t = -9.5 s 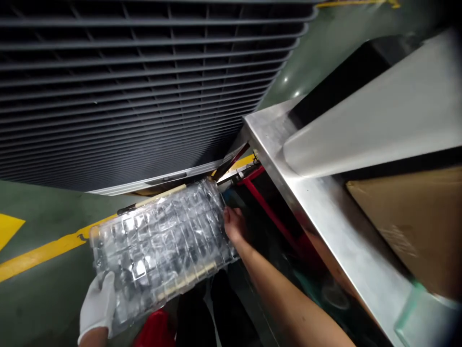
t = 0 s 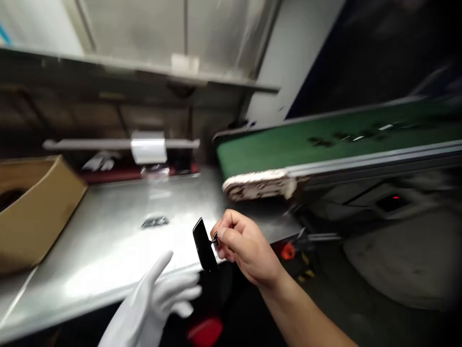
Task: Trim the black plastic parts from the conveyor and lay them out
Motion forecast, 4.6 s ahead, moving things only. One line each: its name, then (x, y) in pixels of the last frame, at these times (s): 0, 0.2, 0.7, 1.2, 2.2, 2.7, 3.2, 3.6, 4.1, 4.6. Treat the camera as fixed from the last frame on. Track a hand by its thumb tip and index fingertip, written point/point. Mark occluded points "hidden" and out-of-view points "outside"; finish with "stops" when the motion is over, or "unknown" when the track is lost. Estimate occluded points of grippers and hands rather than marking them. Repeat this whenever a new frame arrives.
glossy black plastic part: (204, 245) (175, 296) (168, 311) (173, 317) (171, 324) (170, 328) (169, 326) (171, 329) (171, 324) (171, 333)
left hand: (152, 277)/(175, 253) (151, 291)/(181, 272) (160, 302)/(183, 281) (163, 304)/(187, 281) unknown
right hand: (222, 224)/(225, 228) (186, 278)/(191, 285) (181, 296)/(188, 298) (187, 296)/(192, 304) unknown

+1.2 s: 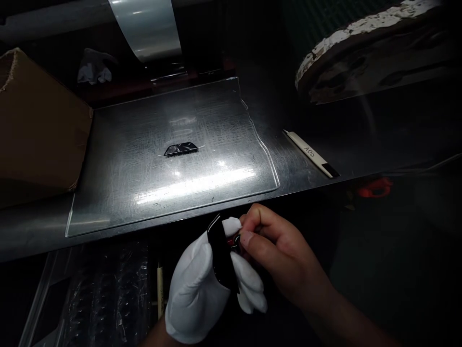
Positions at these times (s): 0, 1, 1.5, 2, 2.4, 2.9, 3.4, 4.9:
glossy black plastic part: (222, 254) (222, 267) (221, 274) (219, 267) (223, 272) (222, 267) (221, 271) (220, 256)

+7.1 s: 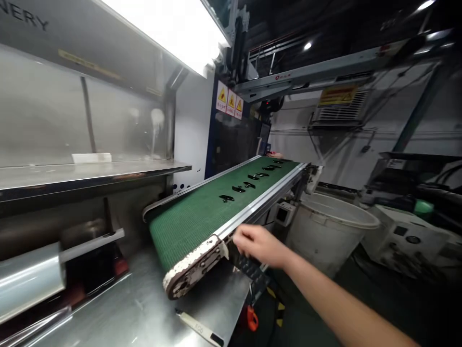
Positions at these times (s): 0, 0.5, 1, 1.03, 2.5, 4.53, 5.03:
glossy black plastic part: (227, 199) (224, 199) hidden hidden outside hidden hidden
right hand: (231, 238)/(240, 251) (217, 199)/(221, 195) unknown

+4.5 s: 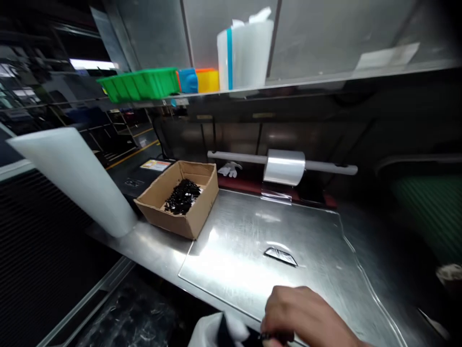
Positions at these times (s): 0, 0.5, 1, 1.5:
cream utility knife: (440, 330) (440, 330) outside outside

